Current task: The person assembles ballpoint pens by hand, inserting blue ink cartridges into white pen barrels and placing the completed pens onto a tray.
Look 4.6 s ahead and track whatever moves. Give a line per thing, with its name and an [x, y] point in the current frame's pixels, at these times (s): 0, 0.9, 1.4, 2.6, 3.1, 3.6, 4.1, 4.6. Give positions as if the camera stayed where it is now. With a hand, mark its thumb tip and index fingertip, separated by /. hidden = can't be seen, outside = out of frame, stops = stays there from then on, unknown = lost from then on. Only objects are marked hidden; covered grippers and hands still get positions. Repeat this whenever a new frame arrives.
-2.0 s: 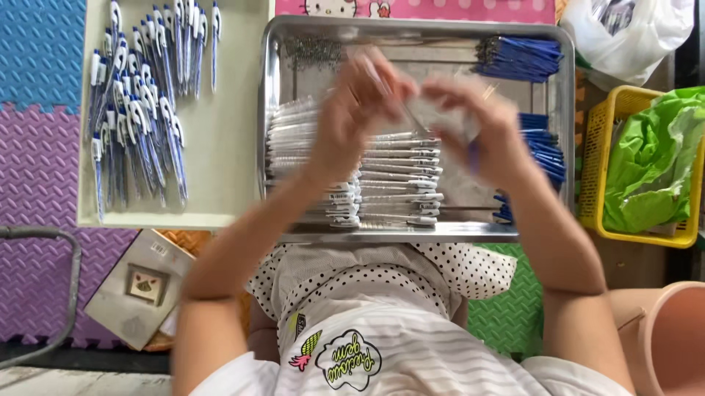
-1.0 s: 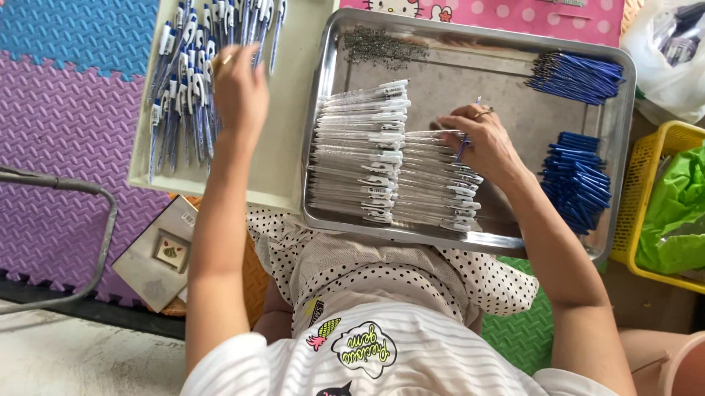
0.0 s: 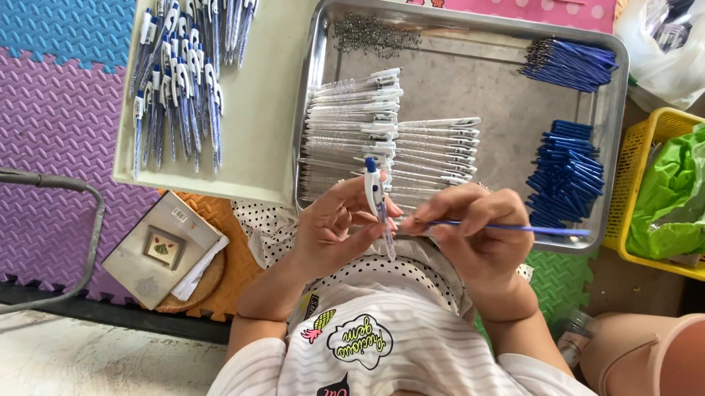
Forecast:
blue ink refill used as a tool: [507, 228] [463, 290] [460, 294] [506, 199] [511, 204] [507, 209] [507, 198] [598, 182]
clear pen with white clip: [379, 207] [379, 218] [381, 214] [421, 221] [420, 228] [418, 232] [421, 212] [416, 218]
blue pen plunger: [370, 165] [370, 203] [371, 201] hidden hidden hidden [445, 185] [508, 159]
left hand: [385, 229]/[381, 176] [382, 236]/[380, 198] [381, 231]/[376, 195] [420, 247]/[429, 202] [420, 251]/[431, 203] [413, 254]/[427, 210] [410, 230]/[425, 195] [408, 244]/[425, 204]
right hand: [434, 234]/[464, 234] [391, 236]/[395, 244] [390, 227]/[396, 237] [429, 191]/[433, 195] [437, 186]/[436, 195] [430, 196]/[438, 198] [441, 165]/[460, 176] [537, 137]/[533, 137]

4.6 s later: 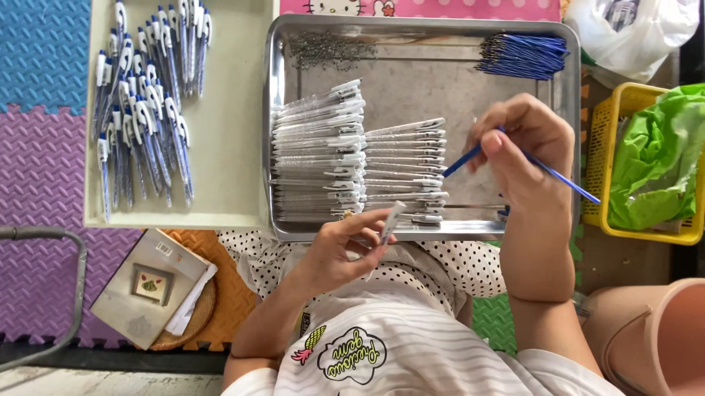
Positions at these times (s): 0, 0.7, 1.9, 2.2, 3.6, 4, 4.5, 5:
blue ink refill used as a tool: [551, 172] [573, 186] hidden hidden [535, 65] [529, 65] [430, 136] [428, 132]
clear pen with white clip: [389, 225] [370, 224] [346, 151] [323, 122] [329, 17] [330, 83] [365, 92] [387, 117]
blue pen plunger: [465, 158] [559, 146] hidden hidden hidden hidden hidden hidden
blue ink refill: hidden hidden [435, 184] [434, 178] [513, 37] [507, 37] hidden hidden
left hand: [385, 252]/[396, 210] [369, 239]/[370, 198] [351, 147]/[355, 137] [315, 115]/[326, 115] [346, 0]/[355, 1] [338, 75]/[335, 55] [356, 117]/[347, 82] [130, 160]/[91, 149]
right hand: [487, 134]/[486, 134] [569, 153]/[570, 147] [412, 171]/[401, 165] [425, 168]/[413, 164] [533, 41]/[530, 31] [527, 40]/[525, 32] [408, 116]/[397, 108] [406, 120]/[400, 110]

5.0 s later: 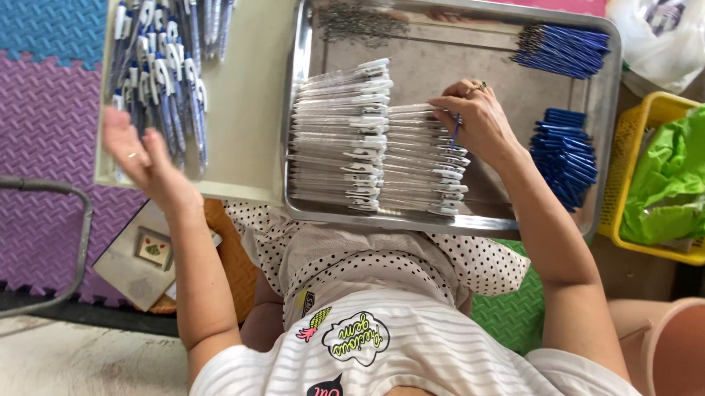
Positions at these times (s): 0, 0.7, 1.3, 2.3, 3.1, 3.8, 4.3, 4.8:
blue ink refill used as a tool: [456, 128] [525, 98] [542, 166] [455, 297] [450, 201] [486, 219] [607, 194] [601, 194]
clear pen with white clip: hidden hidden [362, 198] [377, 222] [404, 228] [394, 244] [393, 237] [395, 237]
blue pen plunger: hidden hidden [351, 152] [371, 205] [417, 205] [422, 214] [583, 162] [581, 159]
left hand: [153, 128]/[113, 112] [227, 21]/outside [366, 219]/[359, 180] [381, 236]/[375, 212] [403, 252]/[407, 221] [397, 256]/[405, 221] [392, 248]/[395, 215] [394, 247]/[399, 218]
right hand: [435, 113]/[430, 101] [507, 75]/[481, 92] [484, 173]/[488, 169] [383, 235]/[392, 246] [420, 219]/[418, 193] [446, 209]/[447, 204] [600, 167]/[597, 163] [595, 166]/[594, 158]

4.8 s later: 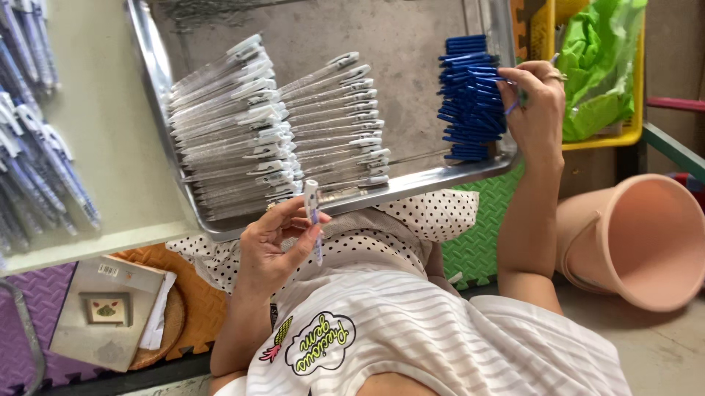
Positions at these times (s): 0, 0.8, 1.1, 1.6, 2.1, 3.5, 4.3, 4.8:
blue ink refill used as a tool: [514, 106] [380, 163] [390, 162] [401, 156] [395, 152] [436, 5] [423, 43] outside
clear pen with white clip: [315, 220] [285, 170] [222, 164] [165, 162] [253, 164] [217, 119] [347, 55] outside
blue ink refill: hidden hidden [347, 154] [357, 148] [351, 150] outside [386, 37] outside
left hand: [318, 231]/[312, 199] [281, 176]/[280, 161] [220, 162]/[225, 147] [143, 140]/[183, 134] [310, 144]/[310, 154] [200, 83]/[207, 57] [382, 55]/[375, 38] outside
right hand: [502, 79]/[499, 70] [347, 150]/[332, 143] [359, 158]/[354, 149] [369, 149]/[365, 143] [359, 154]/[358, 148] outside [391, 44]/[384, 35] outside

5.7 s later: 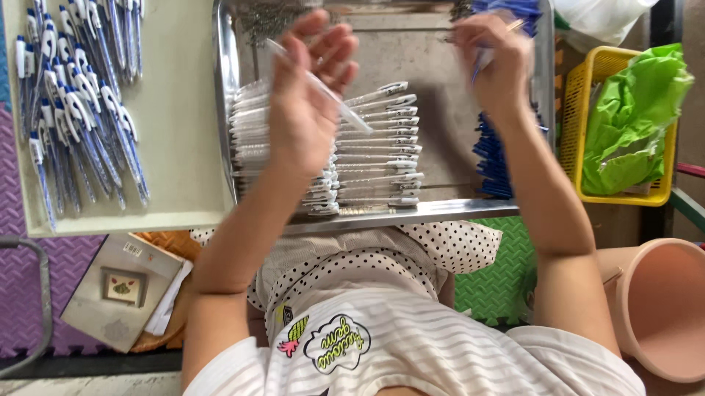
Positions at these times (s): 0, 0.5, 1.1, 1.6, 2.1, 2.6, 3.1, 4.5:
blue ink refill used as a tool: [480, 61] [408, 78] [384, 103] [401, 104] [438, 191] [489, 195] [436, 251] [422, 207]
clear pen with white clip: [319, 86] [370, 76] [354, 97] [361, 98] [373, 98] stops
clear pen with white clip: hidden hidden hidden hidden hidden [283, 187] [339, 226] [366, 238]
blue pen plunger: hidden hidden hidden hidden hidden [256, 133] [328, 197] [364, 212]
left hand: [300, 46]/[323, 24] [164, 124]/[134, 81] [40, 195]/outside [143, 52]/[142, 43] unknown
right hand: [481, 41]/[454, 34] [387, 73]/[385, 71] [357, 107]/[359, 86] [373, 107]/[373, 92] [415, 185]/[412, 176] [515, 186]/[472, 182] [387, 255]/[401, 246] [410, 232]/[377, 202]

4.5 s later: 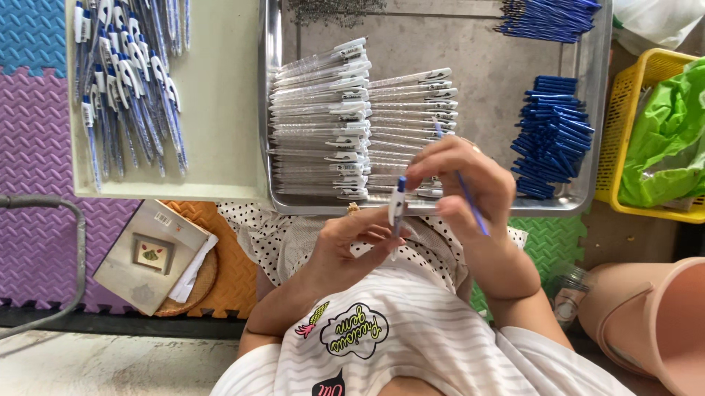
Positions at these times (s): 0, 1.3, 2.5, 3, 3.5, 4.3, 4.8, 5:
blue ink refill used as a tool: [463, 181] [600, 193] [469, 207] [452, 200] [446, 207] [466, 198] [543, 170] [541, 166]
clear pen with white clip: [398, 211] [381, 223] [422, 218] [388, 186] [365, 164] [346, 183] [308, 47] [297, 10]
blue pen plunger: [401, 183] [568, 162] hidden hidden hidden hidden hidden hidden
blue ink refill: hidden hidden hidden hidden [411, 195] [423, 184] [500, 141] [500, 140]
left hand: [401, 243]/[402, 208] [381, 243]/[389, 205] [402, 245]/[414, 209] [363, 197]/[372, 176] [356, 163]/[351, 143] [400, 181]/[400, 186] [359, 5]/outside outside
right hand: [448, 204]/[414, 175] [584, 168]/[588, 163] [430, 212]/[429, 187] [424, 179]/[416, 176] [417, 199]/[416, 191] [433, 184]/[429, 184] [515, 149]/[509, 141] [517, 144]/[512, 139]

